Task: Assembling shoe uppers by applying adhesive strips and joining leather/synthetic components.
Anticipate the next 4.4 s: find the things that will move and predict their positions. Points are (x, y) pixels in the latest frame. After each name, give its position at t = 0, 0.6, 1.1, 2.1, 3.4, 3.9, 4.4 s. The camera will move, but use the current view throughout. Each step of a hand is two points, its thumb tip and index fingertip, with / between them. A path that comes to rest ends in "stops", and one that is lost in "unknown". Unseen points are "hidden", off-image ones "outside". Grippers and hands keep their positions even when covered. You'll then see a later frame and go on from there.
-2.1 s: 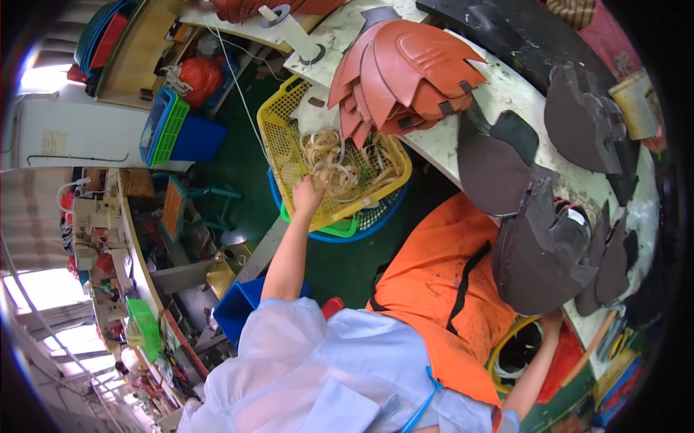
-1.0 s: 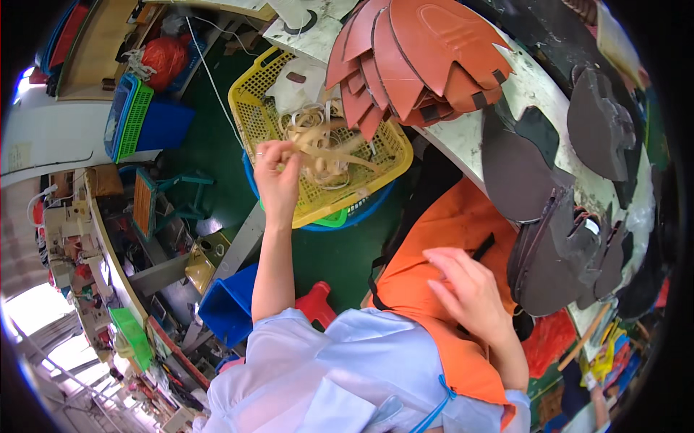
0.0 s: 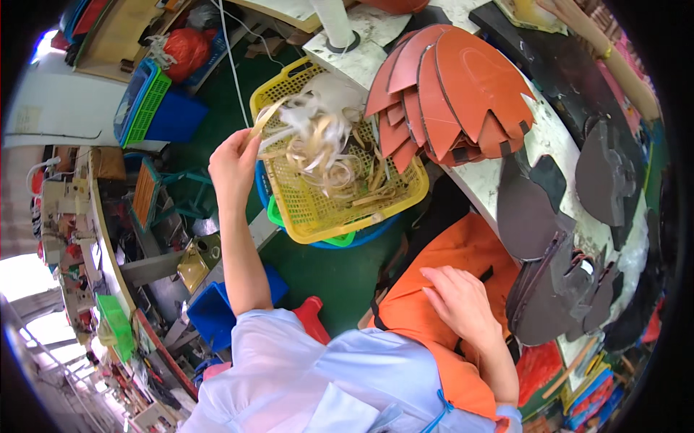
tan and white adhesive strip: (271, 111) (383, 180) (471, 203) (466, 318) (455, 305) (566, 319) (590, 310)
left hand: (256, 136)/(252, 133) (328, 158)/(335, 146) (319, 186)/(327, 175) (270, 145)/(281, 136) (285, 137)/(286, 146) (555, 343)/(557, 338) (582, 302)/(589, 299)
right hand: (429, 290)/(429, 274) (433, 209)/(435, 201) (598, 246)/(599, 241) (560, 415)/(555, 418) (522, 368)/(521, 354) (553, 348)/(563, 331) (596, 321)/(605, 324)

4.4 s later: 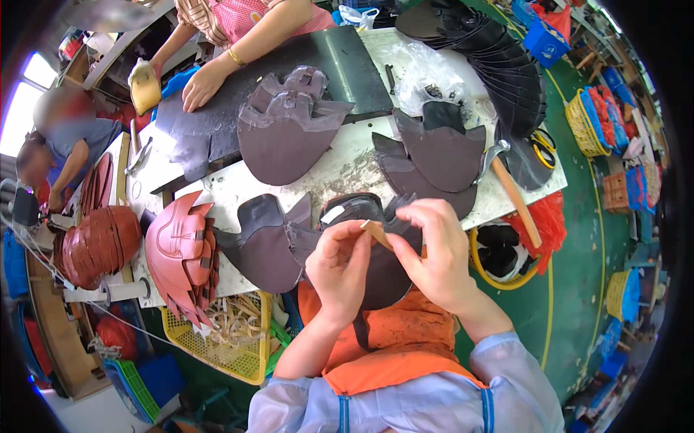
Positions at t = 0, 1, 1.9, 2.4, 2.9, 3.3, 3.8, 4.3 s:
tan and white adhesive strip: (375, 232) (381, 238) (453, 200) (466, 205) (459, 204) (463, 200) (431, 224) (378, 229)
stack of dark shoe uppers with folded tongues: (286, 130) (286, 130) (296, 134) (300, 139) (300, 134) (211, 190) (245, 243) (245, 243)
left hand: (368, 234)/(365, 226) (371, 244)/(373, 230) (291, 112)/(280, 71) (295, 114)/(290, 82) (286, 107)/(263, 77) (159, 182)/(137, 135) (347, 240)/(338, 208) (363, 247)/(366, 211)
right hand: (399, 223)/(404, 212) (389, 244)/(391, 239) (443, 200)/(448, 189) (459, 204)/(463, 204) (450, 209)/(453, 200) (454, 206)/(455, 196) (425, 229)/(435, 227) (380, 234)/(395, 232)

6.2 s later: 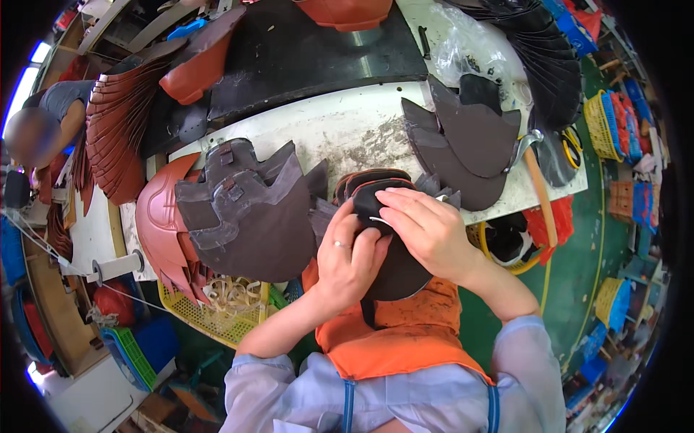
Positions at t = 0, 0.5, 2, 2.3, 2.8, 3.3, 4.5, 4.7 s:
tan and white adhesive strip: (380, 220) (463, 183) (410, 243) (395, 214) (418, 223) (424, 229) (404, 205) (426, 222)
stack of dark shoe uppers with folded tongues: (247, 213) (268, 213) (236, 206) stops
dark-lined shoe upper: hidden hidden (389, 257) (397, 258) (400, 260) (412, 262) (404, 261) (402, 260)
left hand: (382, 238)/(382, 219) (247, 187)/(230, 159) (392, 224)/(398, 189) (392, 228)/(405, 190) (378, 224)/(391, 197) (389, 273)/(421, 250) (384, 252)/(401, 230) (381, 251)/(397, 228)
right hand: (397, 226)/(391, 208) (448, 194)/(446, 181) (424, 235)/(428, 227) (402, 229)/(415, 220) (433, 236)/(441, 199) (429, 211)/(443, 211) (416, 222)/(417, 209) (441, 216)/(444, 209)

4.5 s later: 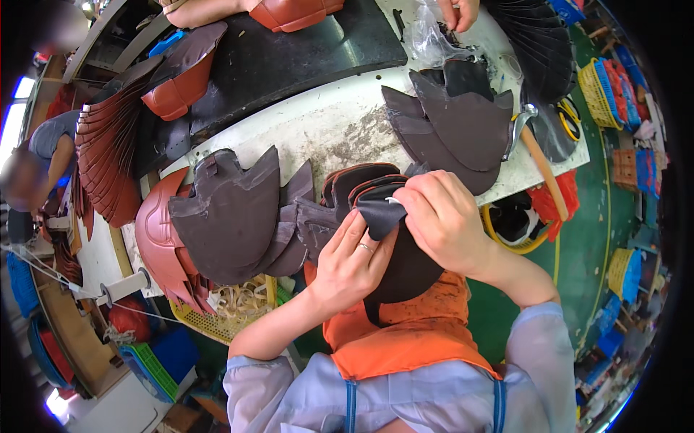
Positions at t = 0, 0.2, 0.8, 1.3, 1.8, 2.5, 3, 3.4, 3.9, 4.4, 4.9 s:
tan and white adhesive strip: (393, 200) (416, 217) (455, 203) (486, 192) (446, 260) (484, 251) (412, 255) (436, 249) (448, 245) (459, 254) (361, 206)
stack of dark shoe uppers with folded tongues: (228, 219) (228, 219) (228, 219) (228, 219) (228, 219) (228, 219) (228, 219) (238, 220) (228, 230) (211, 237) (211, 237)
stack of dark shoe uppers with black tongues: (374, 229) (374, 229) (374, 229) (374, 229) (376, 244) (480, 143) (461, 128) stops
dark-lined shoe upper: (399, 258) (398, 255) (394, 257) (406, 244) hidden hidden hidden hidden hidden hidden hidden
dark-lined shoe upper: hidden hidden hidden hidden hidden hidden hidden hidden hidden (262, 245) (369, 244)
left hand: (379, 248)/(393, 225) (375, 248)/(390, 223) (371, 238)/(379, 222) (372, 255)/(378, 220) (358, 215)/(351, 167) (480, 125)/(486, 79) (340, 219)/(309, 185) (213, 190)/(191, 178) (206, 202)/(195, 202) (240, 239)/(229, 210) (361, 224)/(365, 182)
right hand: (408, 217)/(406, 203) (432, 208)/(434, 201) (400, 228)/(396, 214) (510, 184)/(508, 174) (422, 266)/(436, 251) (496, 225)/(494, 219) (412, 235)/(413, 219) (454, 212)/(449, 189) (465, 207)/(467, 213) (477, 215)/(478, 218) (367, 209)/(375, 203)

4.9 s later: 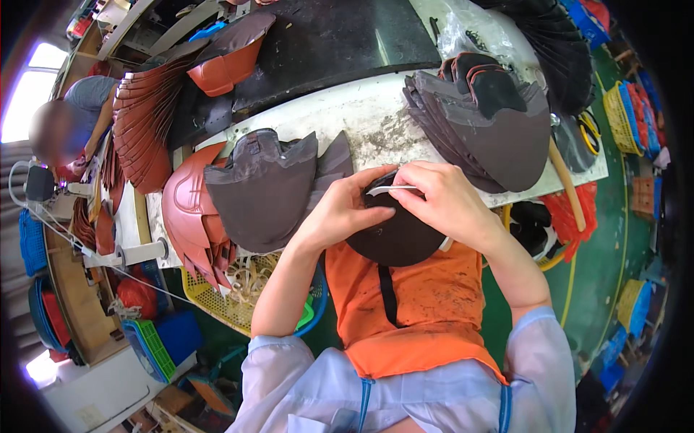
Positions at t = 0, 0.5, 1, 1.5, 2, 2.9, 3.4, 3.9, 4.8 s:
tan and white adhesive strip: (390, 189) (394, 198) (401, 190) (436, 208) (429, 244) (503, 191) (389, 210) (323, 141) (337, 144)
stack of dark shoe uppers with folded tongues: (262, 193) (262, 193) (262, 193) (262, 193) (262, 193) (287, 188) (270, 168) (273, 182) (267, 185)
left hand: (388, 208)/(394, 171) (377, 196)/(386, 169) (384, 212)/(402, 191) (394, 207)/(408, 185) (386, 210)/(381, 184) (232, 165)/(220, 156) (221, 177)/(221, 166) (233, 190)/(236, 184) (256, 214)/(250, 200)
right hand: (396, 192)/(403, 188) (421, 194)/(436, 189) (417, 169)/(426, 173) (397, 152)/(392, 134) (403, 202)/(396, 192) (493, 193)/(493, 159) (387, 202)/(385, 190) (229, 142)/(239, 153) (232, 127)/(231, 119)

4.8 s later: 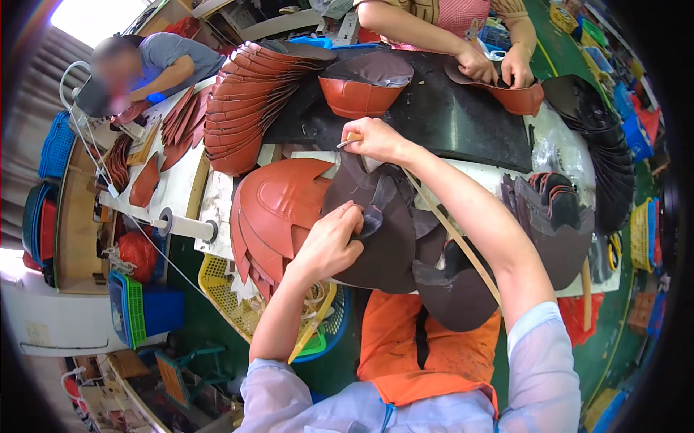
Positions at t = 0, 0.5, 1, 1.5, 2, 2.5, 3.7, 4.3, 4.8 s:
tan and white adhesive strip: (434, 208) (356, 150) (570, 334) (478, 279) (484, 292) (488, 271) (469, 293) (480, 279) (465, 176)
stack of dark shoe uppers with folded tongues: (374, 222) (379, 218) (381, 212) (381, 212) (381, 212) (381, 212) (381, 212) (376, 193) (420, 206)
dark-lined shoe upper: hidden hidden (446, 323) (471, 305) (465, 297) (483, 302) (469, 295) stops
left hand: (351, 242)/(353, 228) (361, 226)/(362, 209) (432, 313)/(442, 299) (465, 283)/(476, 260) (453, 269)/(467, 253) (460, 282)/(474, 267) (446, 278)/(458, 260) (343, 165)/(345, 151) (387, 206)/(400, 202)
right hand: (347, 150)/(346, 142) (356, 150)/(355, 139) (643, 264)/(632, 264) (478, 281)/(482, 279) (512, 291)/(510, 279) (495, 268)/(498, 266) (471, 287)/(472, 276) (466, 295)/(473, 275) (443, 201)/(448, 181)

